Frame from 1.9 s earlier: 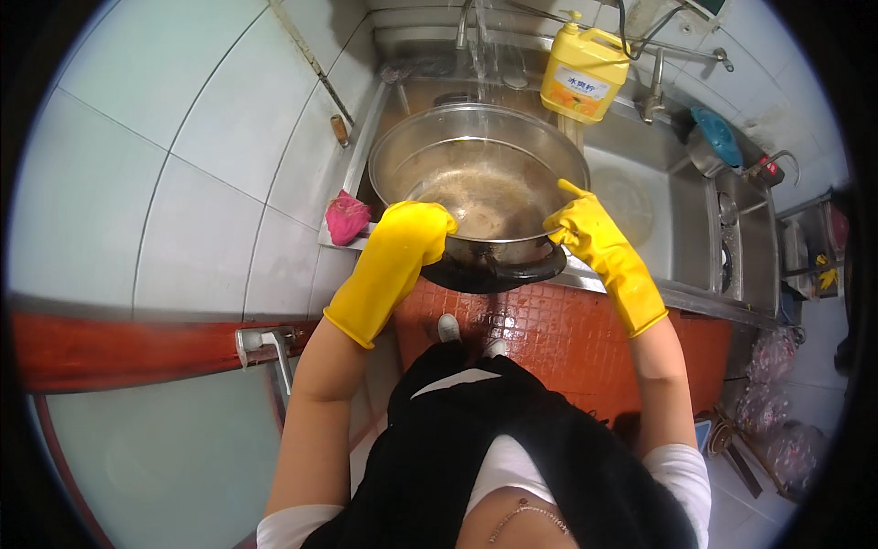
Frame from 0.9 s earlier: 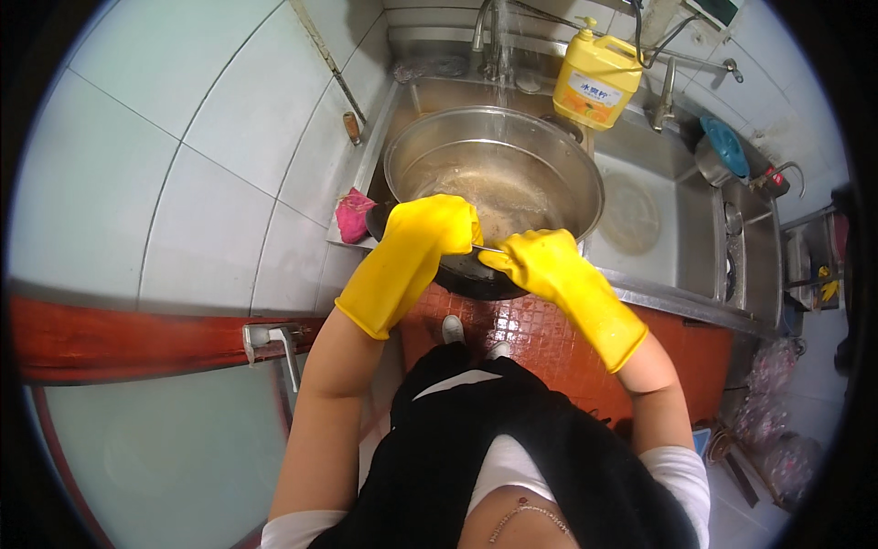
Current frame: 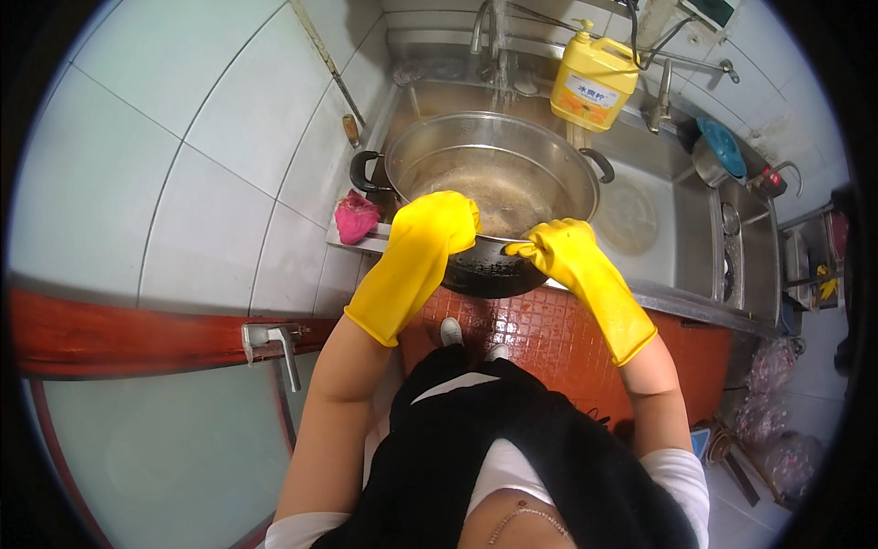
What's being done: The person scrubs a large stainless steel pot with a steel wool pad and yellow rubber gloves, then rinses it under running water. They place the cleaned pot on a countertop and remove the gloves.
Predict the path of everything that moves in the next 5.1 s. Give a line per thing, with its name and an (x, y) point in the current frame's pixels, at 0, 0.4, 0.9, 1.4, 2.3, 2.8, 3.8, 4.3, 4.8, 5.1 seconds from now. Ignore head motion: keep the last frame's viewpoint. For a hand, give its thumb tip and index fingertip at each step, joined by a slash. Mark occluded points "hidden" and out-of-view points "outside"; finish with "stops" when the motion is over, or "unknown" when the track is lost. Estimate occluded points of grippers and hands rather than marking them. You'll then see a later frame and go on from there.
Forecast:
large stainless steel pot: (491, 196) (491, 194) (491, 187) (485, 192) (493, 176) (525, 160) (526, 150) (701, 194) (673, 219) (648, 219)
left hand: (459, 239)/(465, 229) (482, 247)/(484, 244) (494, 243)/(498, 238) (480, 292)/(486, 284) (436, 255)/(444, 236) (472, 236)/(477, 231) (470, 214)/(464, 212) (592, 224)/(608, 215) (644, 161)/(647, 160) (642, 160)/(648, 157)
right hand: (508, 251)/(526, 248) (548, 129)/(554, 114) unknown

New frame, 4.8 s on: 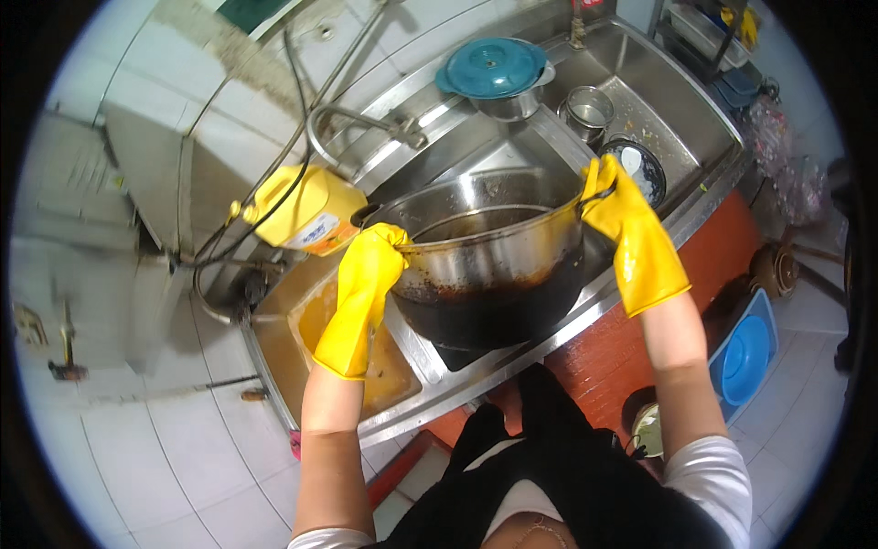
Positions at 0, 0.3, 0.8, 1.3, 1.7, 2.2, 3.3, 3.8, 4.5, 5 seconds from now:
large stainless steel pot: (487, 261) (482, 258) (482, 261) (485, 253) (506, 226) (482, 231) (488, 209) (499, 200) (513, 214) (508, 216)
left hand: (396, 256)/(402, 245) (414, 223)/(422, 205) (445, 203)/(458, 187) (428, 197)/(429, 194) (456, 218)/(479, 190) (475, 230)/(456, 207) (445, 184)/(406, 158) (488, 175)/(461, 143) (549, 226)/(534, 192) (521, 244)/(489, 235)
right hand: (610, 159)/(603, 156) (596, 204)/(593, 201) (582, 245)/(586, 246) (576, 267)/(581, 257) (541, 290)/(547, 289) (544, 291)/(525, 278) (535, 233)/(537, 225) (539, 250)/(541, 245) (555, 265)/(559, 255) (546, 281)/(555, 283)

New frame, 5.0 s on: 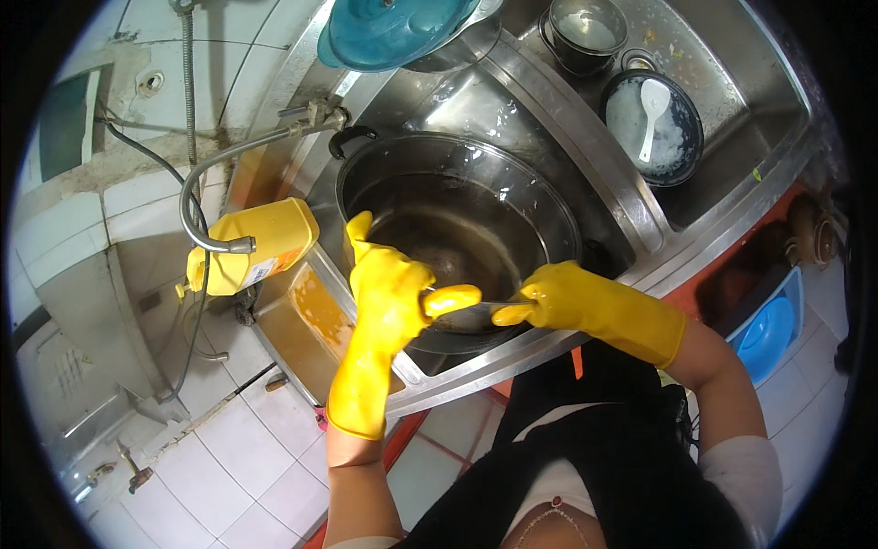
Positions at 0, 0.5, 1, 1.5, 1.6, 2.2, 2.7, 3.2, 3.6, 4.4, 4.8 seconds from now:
large stainless steel pot: (457, 233) (455, 229) (449, 228) (439, 239) (446, 246) (428, 243) (434, 194) (485, 167) (496, 144) (495, 142) (512, 150)
left hand: (464, 295)/(425, 281) (467, 263)/(454, 194) (446, 259)/(408, 172) (338, 251)/(324, 200) (351, 248)/(307, 208) (290, 206)/(296, 186) (476, 276)/(447, 269) (477, 250)/(455, 242) (475, 254)/(475, 244) (454, 262)/(442, 244) (334, 233)/(359, 220)
right hand: (508, 319)/(529, 304) (557, 261)/(529, 223) (493, 312)/(497, 298) (485, 301)/(493, 274) (475, 300)/(483, 268) (475, 278)/(501, 259) (488, 168)/(544, 181) (560, 134)/(571, 137) (582, 125)/(589, 96) (555, 102)/(574, 112) (590, 125)/(600, 102)

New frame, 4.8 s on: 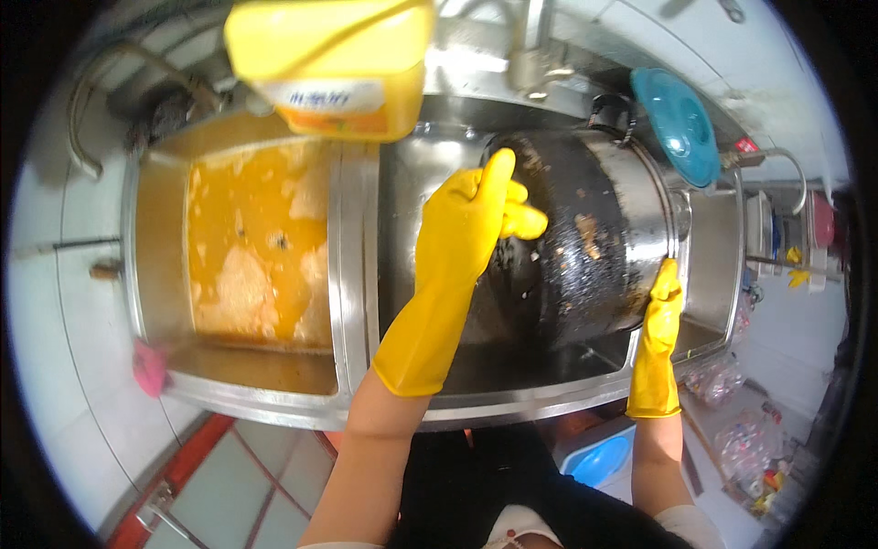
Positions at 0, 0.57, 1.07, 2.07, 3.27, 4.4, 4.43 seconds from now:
large stainless steel pot: (576, 236) (581, 233) (568, 261) (540, 258) (409, 454) (364, 468) (362, 462)
perforated steel steamer plate: hidden hidden hidden (522, 269) (522, 269) (459, 228) (457, 225)
left hand: (507, 170)/(512, 182) (630, 129)/(620, 97) (594, 97)/(581, 103) (744, 281)/(696, 242) outside unknown
right hand: (659, 271)/(659, 260) (629, 277)/(616, 294) (602, 312)/(601, 306) (476, 315)/(494, 307) (410, 380)/(406, 356) (484, 253)/(477, 253) (481, 251)/(474, 250)

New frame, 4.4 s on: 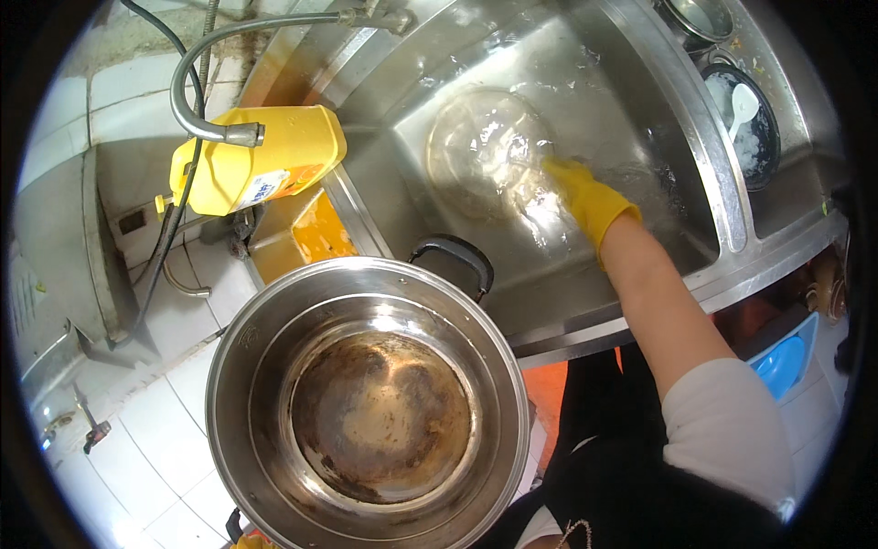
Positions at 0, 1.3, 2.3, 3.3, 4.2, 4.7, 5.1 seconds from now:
large stainless steel pot: (368, 406) (355, 447) (389, 492) (343, 470) (298, 455) (295, 436) (302, 429)
perforated steel steamer plate: (490, 152) (391, 272) (401, 342) stops
left hand: (221, 473)/(218, 450) (212, 508)/(198, 477) outside (484, 514)/(472, 510) (439, 521)/(422, 511) (412, 512)/(399, 501) (390, 502)/(381, 490)
right hand: (541, 159)/(540, 160) (472, 442)/(404, 445) (398, 273)/(414, 286) (235, 447)/(239, 438) (213, 429)/(233, 437) (210, 387)/(231, 400) (213, 365)/(227, 374)

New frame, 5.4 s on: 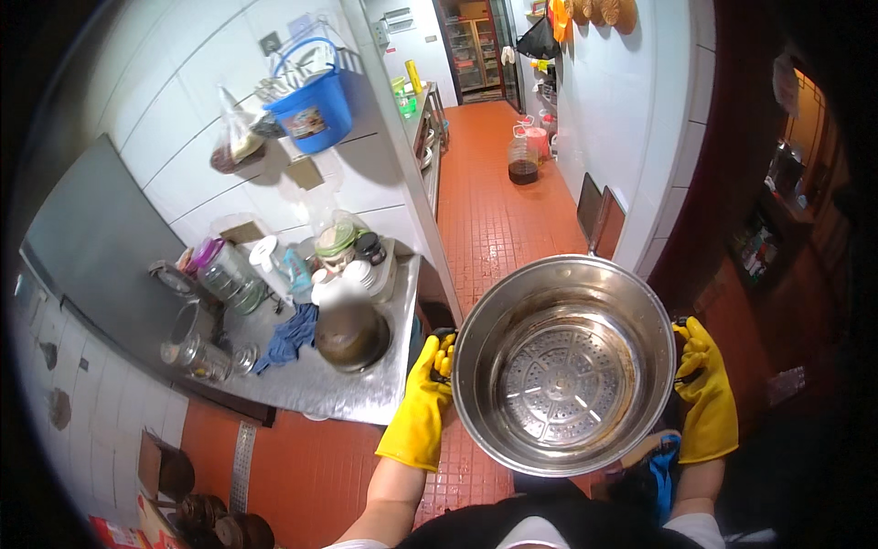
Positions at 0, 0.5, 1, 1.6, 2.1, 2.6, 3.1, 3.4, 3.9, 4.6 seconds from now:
large stainless steel pot: (564, 365) (533, 212) (521, 124) (488, 88) (486, 78) (481, 65) (472, 57) (461, 54) (436, 58) (391, 68)
left hand: (430, 337)/(447, 339) (443, 219)/(455, 220) (462, 128)/(470, 128) (443, 98)/(450, 96) (448, 86)/(452, 84) (449, 70)/(453, 69) (444, 62)/(448, 61) (436, 61)/(440, 59) (416, 66)/(418, 63) (379, 76)/(380, 76)
right hand: (695, 321)/(680, 325) (616, 169)/(608, 174) (580, 102)/(576, 105) (529, 69)/(526, 71) (524, 60)/(520, 63) (513, 51)/(509, 54) (499, 44)/(497, 47) (484, 42)/(482, 44) (452, 45)/(448, 47) (393, 59)/(392, 62)

